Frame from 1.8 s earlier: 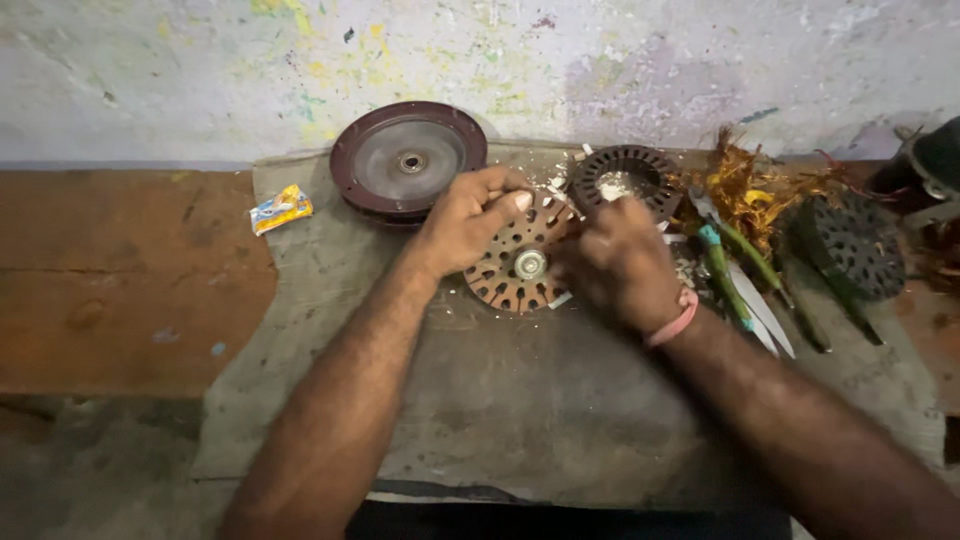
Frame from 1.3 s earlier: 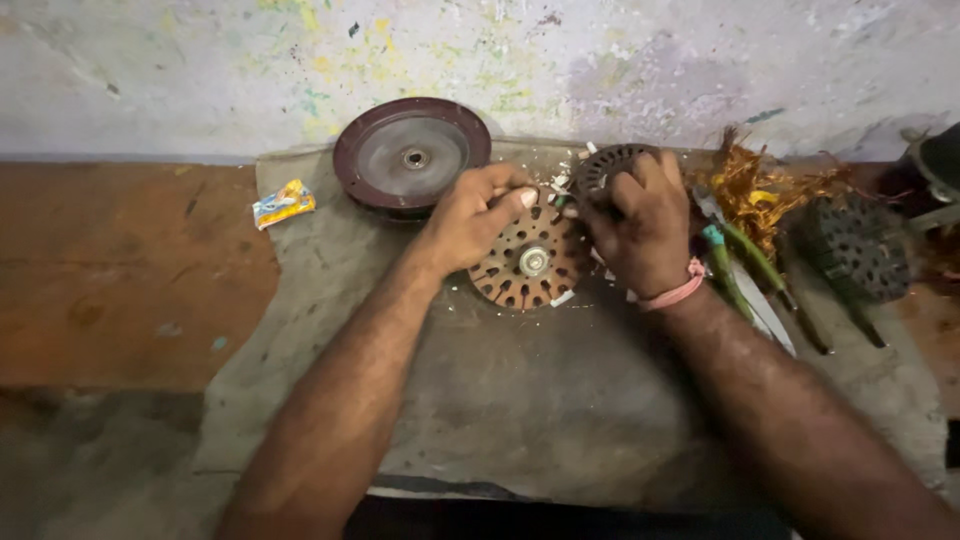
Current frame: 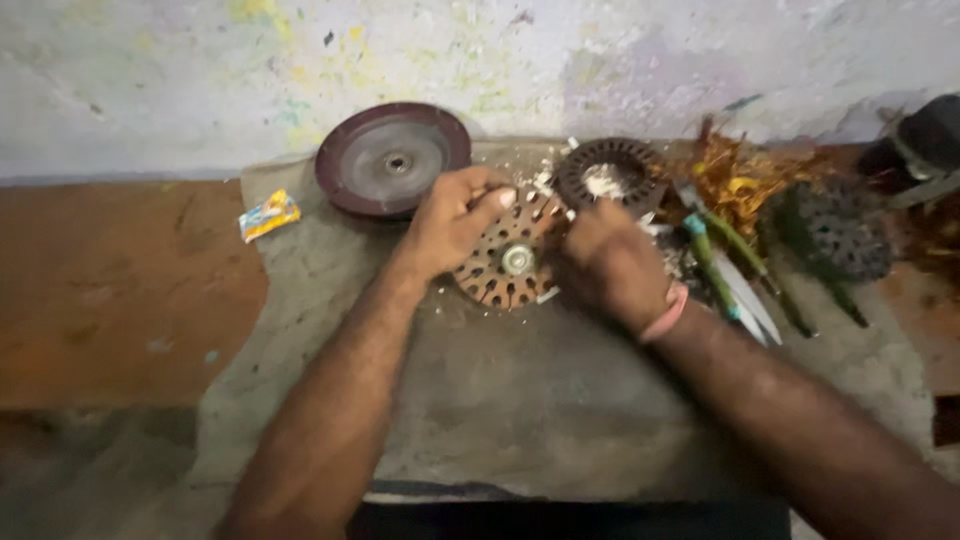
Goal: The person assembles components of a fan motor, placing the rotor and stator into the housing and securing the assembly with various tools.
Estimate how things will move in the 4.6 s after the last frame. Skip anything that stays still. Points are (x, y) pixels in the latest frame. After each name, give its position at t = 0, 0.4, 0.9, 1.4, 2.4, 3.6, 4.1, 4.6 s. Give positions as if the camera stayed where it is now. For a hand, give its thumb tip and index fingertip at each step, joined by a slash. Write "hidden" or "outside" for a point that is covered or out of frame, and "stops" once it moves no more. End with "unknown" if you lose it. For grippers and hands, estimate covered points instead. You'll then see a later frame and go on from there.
round slotted copper-brown stator core: (513, 255) (516, 257) (515, 259) (522, 256) (511, 259) (510, 251) (544, 244) (526, 248)
green-handled screwdriver: hidden hidden hidden (565, 203) hidden (634, 207) (588, 214) hidden
left hand: (507, 197)/(512, 193) (511, 201)/(513, 194) (514, 202)/(519, 197) (519, 203)/(523, 194) (508, 205)/(513, 198) (503, 191)/(495, 198) (539, 193)/(541, 178) (517, 201)/(537, 203)
right hand: (552, 255)/(569, 250) (561, 259)/(578, 248) (562, 244)/(580, 244) (578, 220)/(603, 223) (574, 226)/(596, 227) (626, 189)/(645, 180) (597, 227)/(597, 220) (564, 263)/(572, 249)

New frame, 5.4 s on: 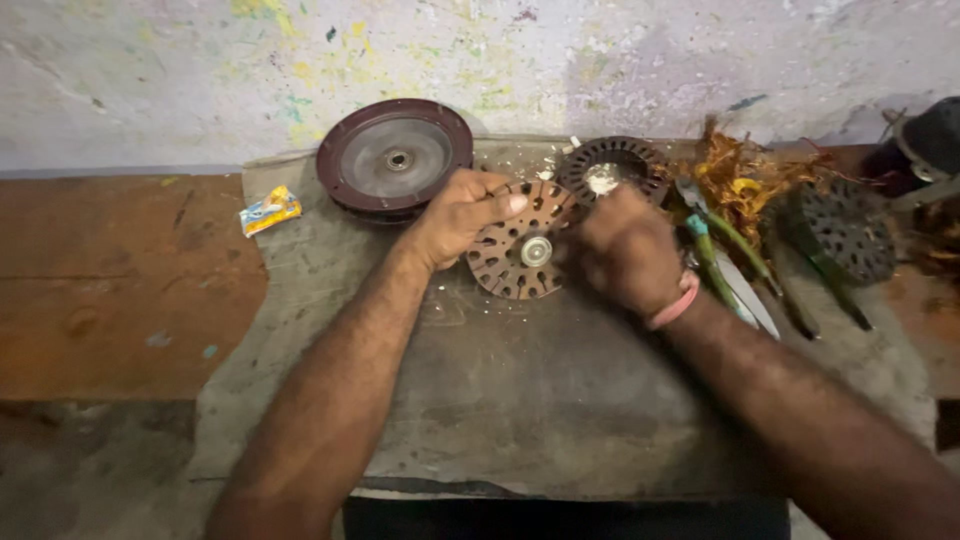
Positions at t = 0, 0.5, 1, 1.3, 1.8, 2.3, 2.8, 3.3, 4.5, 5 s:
green-handled screwdriver: hidden (577, 206) (564, 255) hidden hidden hidden hidden (591, 204) hidden (650, 209)
left hand: (521, 201)/(533, 206) (528, 206)/(543, 203) (525, 203)/(538, 205) (526, 203)/(537, 207) (518, 210)/(535, 205) (525, 209)/(538, 205) (525, 203)/(537, 203) (528, 208)/(543, 202) (527, 202)/(537, 204) (519, 217)/(537, 149)
right hand: (577, 229)/(593, 237) (587, 217)/(596, 213) (586, 262)/(599, 262) (578, 252)/(591, 248) (577, 231)/(596, 234) (570, 226)/(590, 225) (572, 259)/(586, 251) (592, 213)/(615, 216) (579, 247)/(599, 250) (652, 172)/(687, 178)

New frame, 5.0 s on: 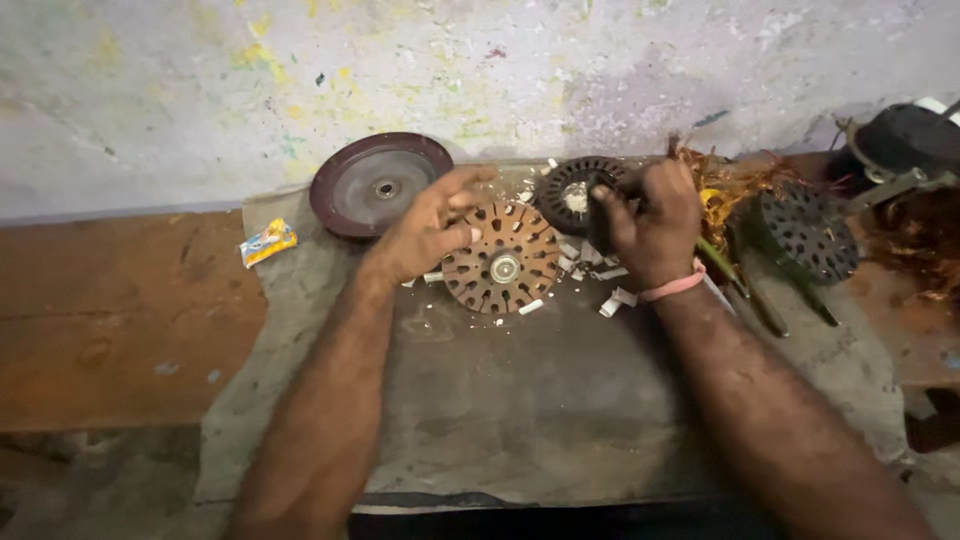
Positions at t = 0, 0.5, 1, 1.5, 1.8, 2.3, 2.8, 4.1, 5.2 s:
green-handled screwdriver: (600, 219) (602, 218) (606, 214) (551, 227) (541, 230) hidden hidden hidden (619, 218)
left hand: (480, 233)/(494, 171) (543, 251)/(519, 218) (493, 208)/(487, 210) (520, 196)/(525, 194) (507, 204)/(516, 196) (504, 203)/(515, 196) (498, 202)/(510, 191) (501, 204)/(513, 192) (559, 273)/(487, 177)
right hand: (599, 186)/(629, 189) (603, 187)/(632, 193) (606, 186)/(621, 181) (550, 240)/(566, 224) (537, 236)/(551, 223) (533, 236)/(551, 245) (535, 278)/(536, 275) (556, 231)/(565, 232) (618, 185)/(642, 184)

